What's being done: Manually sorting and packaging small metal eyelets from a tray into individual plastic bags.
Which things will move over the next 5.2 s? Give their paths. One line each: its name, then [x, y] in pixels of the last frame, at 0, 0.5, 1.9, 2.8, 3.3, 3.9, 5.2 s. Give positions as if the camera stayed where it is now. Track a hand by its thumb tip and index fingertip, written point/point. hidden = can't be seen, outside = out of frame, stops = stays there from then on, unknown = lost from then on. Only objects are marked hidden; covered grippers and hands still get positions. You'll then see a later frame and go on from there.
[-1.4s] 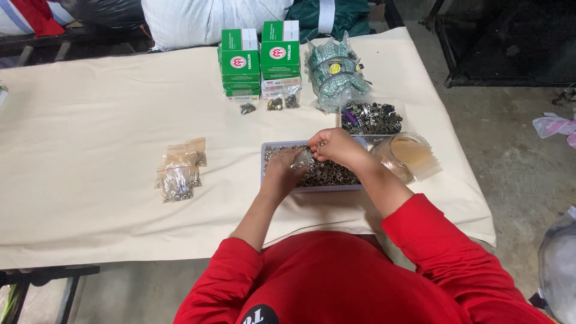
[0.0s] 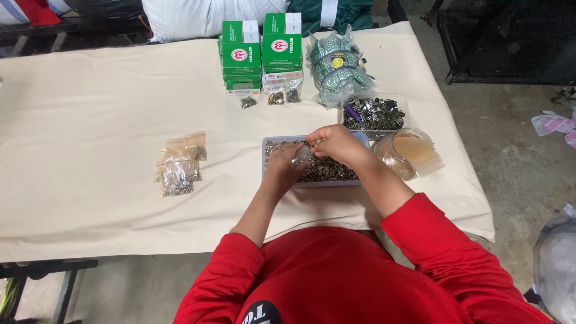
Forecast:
small clear zip bag: [301, 156] [303, 157] [301, 155] [299, 155] [300, 155] [306, 149] [227, 145]
left hand: [308, 163]/[303, 144] [308, 163]/[302, 146] [307, 163]/[301, 145] [309, 162]/[303, 145] [311, 162]/[305, 144] [315, 155]/[314, 138] [226, 149]/[231, 146]
right hand: [318, 147]/[308, 139] [320, 146]/[307, 141] [316, 146]/[305, 138] [317, 145]/[301, 134] [307, 121]/[291, 123] [316, 148]/[313, 149] [340, 171]/[333, 165]

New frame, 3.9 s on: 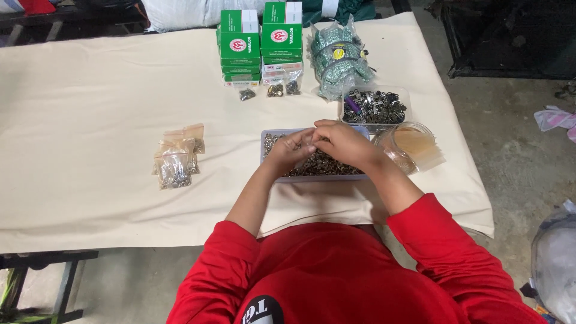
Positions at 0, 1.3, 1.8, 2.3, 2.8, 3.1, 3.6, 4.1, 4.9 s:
small clear zip bag: [306, 144] [225, 139] [202, 143] stops
small clear zip bag: hidden hidden hidden [417, 145] [425, 125] [344, 147] [323, 158] [318, 170] [308, 216]
left hand: [315, 149]/[315, 132] [225, 143]/[230, 139] [194, 144]/[179, 130] [237, 136]/[214, 113] [318, 165]/[320, 148] [346, 155]/[346, 146] [324, 151]/[332, 147] [320, 168]/[325, 164] [322, 214]/[329, 201]
right hand: [316, 142]/[314, 144] [341, 166]/[334, 160] [409, 151]/[405, 144] [414, 148]/[419, 134] [448, 124]/[444, 124] [350, 167]/[347, 165] [343, 157]/[336, 151] [324, 168]/[320, 165] [320, 217]/[313, 220]

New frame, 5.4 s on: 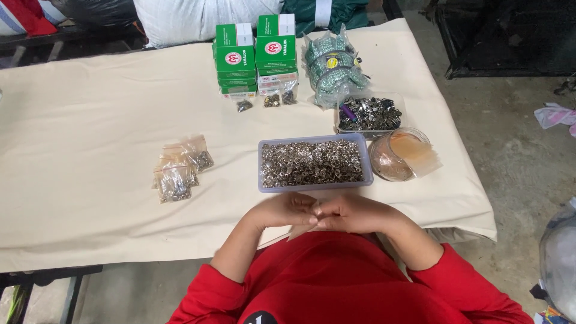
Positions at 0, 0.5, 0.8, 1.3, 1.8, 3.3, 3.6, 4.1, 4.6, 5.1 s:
small clear zip bag: [303, 226] [281, 154] [286, 144] [296, 153] [305, 156] stops
handful of metal eyelets: hidden hidden [317, 167] [329, 158] [336, 151] [328, 141] [323, 140] [333, 140] [325, 136] [322, 137]
left hand: [318, 224]/[325, 209] [286, 148]/[284, 136] [293, 145]/[284, 130] [305, 158]/[297, 139] [309, 166]/[304, 144] stops
right hand: [318, 221]/[310, 220] [332, 171]/[331, 160] [316, 176]/[315, 161] [330, 151]/[326, 145] [334, 146]/[330, 138] [323, 146]/[317, 139] [319, 148]/[312, 141] [332, 138]/[327, 129] [317, 147]/[311, 138] [316, 145]/[310, 137]

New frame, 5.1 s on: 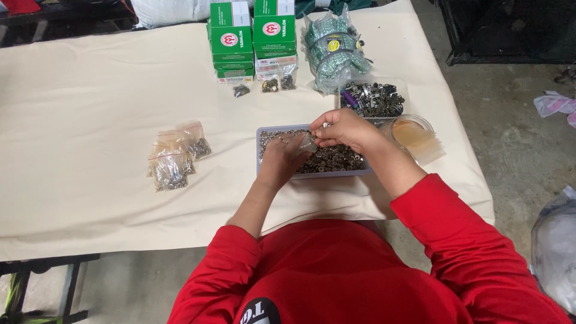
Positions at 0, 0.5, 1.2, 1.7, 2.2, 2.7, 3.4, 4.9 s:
handful of metal eyelets: [324, 127] [335, 131] [319, 135] [322, 131] [336, 124] [335, 132] [320, 131] [321, 130]
right hand: [317, 135]/[311, 127] [332, 126]/[325, 119] [315, 131]/[309, 127] [322, 130]/[314, 124] [332, 114]/[325, 111] [328, 126]/[320, 122] [315, 139]/[309, 135] [319, 134]/[310, 128]

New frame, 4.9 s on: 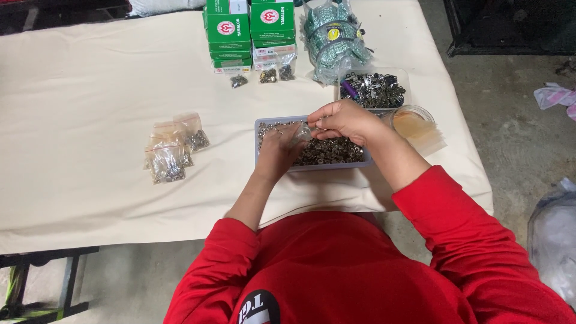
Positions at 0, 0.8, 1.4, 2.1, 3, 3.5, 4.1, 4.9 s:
right hand: [317, 125]/[309, 119] [316, 124]/[307, 117] [325, 116]/[317, 109] [322, 118]/[312, 109] [317, 115]/[309, 107] [318, 125]/[307, 117] [328, 121]/[318, 110] [328, 123]/[311, 107]

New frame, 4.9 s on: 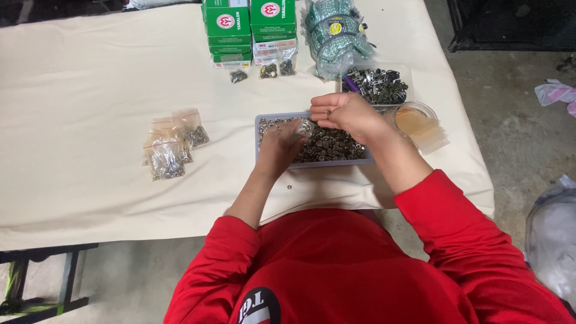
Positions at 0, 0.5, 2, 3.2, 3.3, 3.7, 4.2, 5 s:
small clear zip bag: [304, 129] [304, 128] [293, 129] [282, 143] [288, 145] [309, 152] [318, 163] [161, 158]
single metal eyelet: [289, 186] [289, 186] [289, 186] [301, 188] hidden hidden hidden hidden
left hand: [307, 139]/[300, 119] [308, 137]/[303, 118] [301, 132]/[295, 112] [281, 135]/[289, 126] [291, 145]/[296, 136] [319, 162]/[325, 144] [330, 180]/[327, 175] [156, 159]/[158, 153]
right hand: [329, 120]/[313, 103] [329, 110]/[319, 91] [298, 189]/[294, 191] [293, 186]/[289, 186] [309, 163]/[308, 159] [316, 148]/[317, 144] [324, 162]/[327, 160] [360, 164]/[349, 148]

